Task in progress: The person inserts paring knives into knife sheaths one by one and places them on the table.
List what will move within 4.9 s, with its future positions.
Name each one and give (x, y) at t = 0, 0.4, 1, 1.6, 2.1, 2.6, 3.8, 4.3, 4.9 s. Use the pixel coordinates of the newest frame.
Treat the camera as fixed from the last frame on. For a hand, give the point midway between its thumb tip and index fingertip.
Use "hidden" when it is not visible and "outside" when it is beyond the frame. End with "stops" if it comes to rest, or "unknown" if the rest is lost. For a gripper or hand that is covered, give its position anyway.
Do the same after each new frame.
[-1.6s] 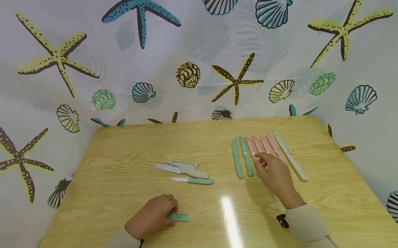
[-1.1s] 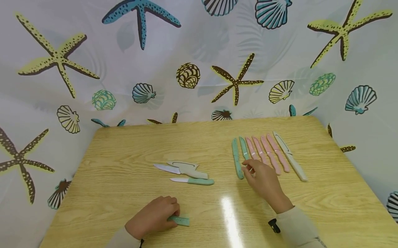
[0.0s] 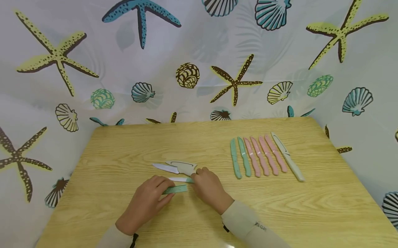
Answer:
mint green paring knife: (189, 180) (188, 183) (196, 191) (213, 184) (212, 188) (203, 191) (284, 157) (297, 153) (296, 155)
mint green knife sheath: (174, 189) (174, 190) (174, 188) (174, 187) (175, 188) (185, 190) (274, 143) (290, 142) (290, 145)
left hand: (177, 188) (177, 188) (176, 186) (177, 186) (178, 186) (187, 188) (181, 187) stops
right hand: (194, 180) (197, 181) (204, 186) (218, 183) (216, 186) (208, 190) (281, 158) (296, 159) (294, 161)

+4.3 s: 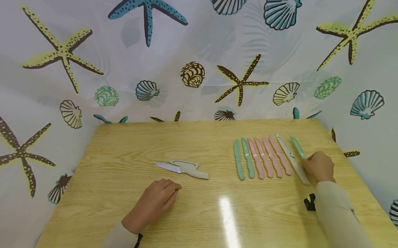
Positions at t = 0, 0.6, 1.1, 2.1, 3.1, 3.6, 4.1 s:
cream knife sheath: (184, 164) (184, 164) (184, 164) (189, 165) (191, 165) (189, 157) (174, 162)
left hand: (182, 187) (182, 189) (182, 179) (191, 160) (187, 160) (187, 155) (176, 160)
right hand: (301, 162) (300, 164) (299, 156) (261, 174) (247, 184) (234, 184) (213, 178)

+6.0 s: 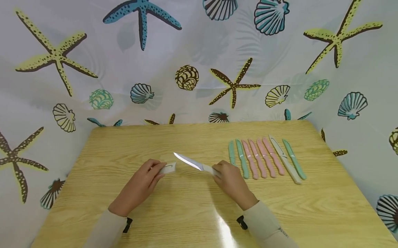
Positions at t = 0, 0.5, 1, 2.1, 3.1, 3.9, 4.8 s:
cream-handled knife: (205, 167) (209, 177) (209, 181) (211, 183) (204, 185) (239, 177) (307, 162)
cream knife sheath: (165, 169) (163, 167) (165, 167) (180, 179) (187, 182) (220, 166) (297, 148)
left hand: (168, 167) (167, 165) (169, 166) (182, 171) (187, 178) (185, 173) (179, 180)
right hand: (212, 170) (218, 181) (217, 184) (221, 182) (213, 184) (248, 180) (308, 172)

